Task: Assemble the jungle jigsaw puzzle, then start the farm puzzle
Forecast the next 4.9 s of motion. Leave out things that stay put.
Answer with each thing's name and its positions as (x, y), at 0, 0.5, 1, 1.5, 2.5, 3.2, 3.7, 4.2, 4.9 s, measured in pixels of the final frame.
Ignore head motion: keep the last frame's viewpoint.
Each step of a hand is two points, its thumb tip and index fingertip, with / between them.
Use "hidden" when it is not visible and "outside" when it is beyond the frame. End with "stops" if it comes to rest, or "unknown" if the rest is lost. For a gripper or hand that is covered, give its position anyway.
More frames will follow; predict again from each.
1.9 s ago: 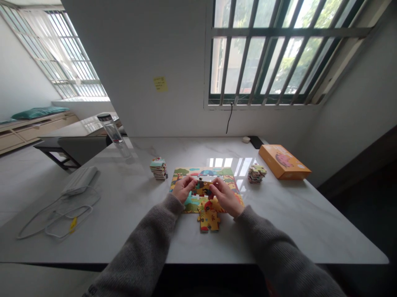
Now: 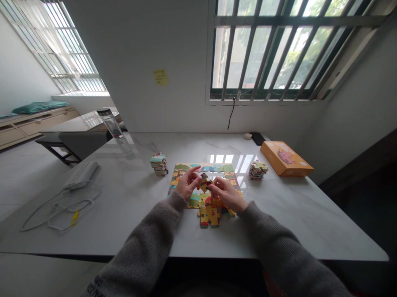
yellow patterned jigsaw piece: (204, 183) (205, 182) (208, 182) (203, 185) (201, 177) stops
left hand: (202, 178)/(201, 168) (204, 180)/(205, 175) (201, 192)/(204, 174) (197, 192)/(197, 179) (189, 179)/(193, 172) (198, 180)/(199, 173) (197, 181)/(198, 176) stops
right hand: (208, 184)/(215, 190) (209, 185)/(213, 192) (212, 182)/(217, 189) (213, 187)/(212, 183) (207, 182)/(205, 177) (203, 179)/(201, 175) stops

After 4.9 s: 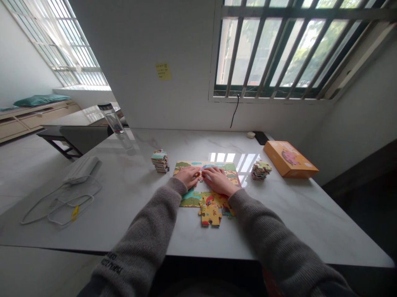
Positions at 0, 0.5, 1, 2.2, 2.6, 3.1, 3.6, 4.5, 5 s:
yellow jigsaw piece with red corner: (211, 214) (211, 214) (211, 214) (208, 201) (200, 175) (210, 175) (206, 173) stops
left hand: (197, 179)/(201, 177) (196, 180)/(200, 174) (197, 178)/(200, 173) (212, 192)/(206, 193) (197, 167)/(192, 172) (207, 185)/(204, 168) (203, 183)/(204, 170) (200, 183)/(198, 177) (200, 183)/(197, 177)
right hand: (205, 178)/(201, 173) (205, 178)/(200, 174) (205, 178)/(200, 173) (209, 180)/(204, 176) (213, 172)/(206, 172) (214, 170)/(212, 164) (220, 169)/(215, 163) (211, 183)/(206, 171) (213, 180)/(210, 167)

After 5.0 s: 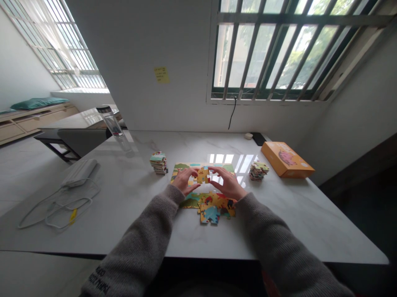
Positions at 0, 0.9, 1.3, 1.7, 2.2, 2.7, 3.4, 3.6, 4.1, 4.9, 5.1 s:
yellow jigsaw piece with red corner: (202, 175) (210, 186) stops
blue elephant jigsaw piece: (210, 214) (210, 214) (210, 214) (210, 214) (210, 214) (210, 214) (207, 177) (206, 171) (210, 178) (207, 174) (207, 174)
left hand: (199, 184)/(196, 178) (206, 193)/(206, 186) (206, 193)/(207, 187) (206, 192)/(208, 190) (207, 191)/(208, 193) (203, 188)/(207, 188) (203, 176)/(199, 179) (201, 174)/(196, 175) (204, 188)/(207, 174) (202, 185)/(201, 177) (202, 185)/(202, 177)
right hand: (211, 181)/(208, 169) (216, 184)/(210, 177) (215, 185)/(212, 181) (220, 189)/(217, 190) (220, 193)/(215, 194) (214, 227)/(207, 208) (213, 186)/(204, 168) (213, 175)/(212, 161) (215, 176)/(214, 173) (212, 185)/(207, 173) (212, 185)/(208, 172)

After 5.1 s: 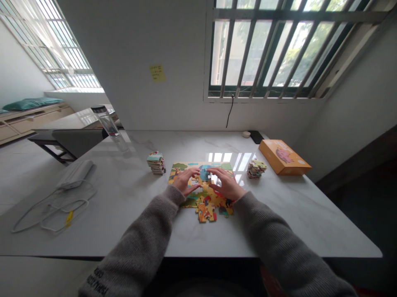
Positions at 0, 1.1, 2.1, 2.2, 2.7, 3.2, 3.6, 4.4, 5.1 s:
left hand: (199, 184)/(200, 176) (195, 184)/(199, 178) (201, 182)/(203, 176) (201, 183)/(204, 176) (201, 183)/(205, 177) (202, 184)/(206, 177) (204, 179)/(207, 176) (204, 182)/(207, 180) (202, 180)/(204, 181)
right hand: (210, 184)/(206, 171) (215, 184)/(212, 176) (212, 178)/(209, 174) (212, 178)/(208, 175) (213, 178)/(208, 175) (211, 179)/(207, 175) (210, 180)/(206, 175) (211, 190)/(212, 186) (206, 215)/(206, 201)

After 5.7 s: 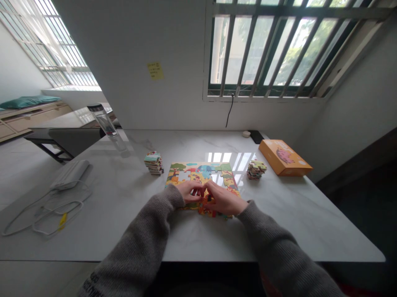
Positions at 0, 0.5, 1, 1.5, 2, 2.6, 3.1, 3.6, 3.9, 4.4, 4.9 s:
orange animal jigsaw piece: (207, 205) (210, 204) (207, 190) (210, 186) (211, 190) (212, 196) (208, 177) (207, 179) (204, 178) (198, 177) (181, 178)
left hand: (201, 198)/(200, 198) (206, 214)/(211, 199) (208, 184)/(201, 184) (208, 182)/(202, 183) (206, 196)/(211, 180) (204, 206)/(207, 191) (202, 186)/(205, 168) (204, 185)/(208, 168) (200, 184)/(204, 170) (196, 183)/(199, 171) (182, 180)/(184, 171)
right hand: (207, 204)/(204, 195) (217, 184)/(214, 181) (215, 180)/(214, 185) (217, 176)/(222, 184) (215, 178)/(220, 186) (214, 185)/(217, 191) (214, 178)/(218, 185) (212, 179)/(218, 186) (212, 185)/(211, 170) (212, 186)/(210, 171) (213, 186)/(209, 173)

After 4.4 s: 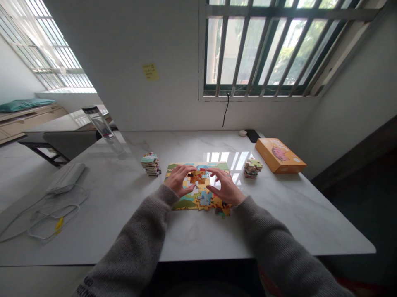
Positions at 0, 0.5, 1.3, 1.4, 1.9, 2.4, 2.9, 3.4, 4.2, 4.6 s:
orange animal jigsaw piece: (195, 177) (179, 178) (181, 178) (182, 178) (182, 178) (182, 178) (182, 177) (182, 176) hidden hidden
light blue and yellow jigsaw piece: (205, 199) (205, 199) (205, 199) (205, 199) (205, 199) (205, 199) (205, 199) (205, 198) (201, 188) (201, 183)
left hand: (193, 183)/(196, 170) (179, 181)/(181, 172) (179, 181)/(181, 173) (179, 180)/(181, 174) (179, 180)/(182, 174) (179, 180)/(185, 176) (183, 181)/(187, 180) (202, 207)/(204, 192) (200, 196)/(202, 180) (199, 192)/(197, 181)
right hand: (208, 185)/(206, 171) (210, 185)/(205, 172) (188, 185)/(184, 181) (188, 185)/(184, 181) (187, 187)/(183, 180) (187, 188)/(185, 180) (200, 185)/(199, 182) (208, 208)/(209, 195) (207, 181)/(206, 178) (206, 181)/(212, 188)

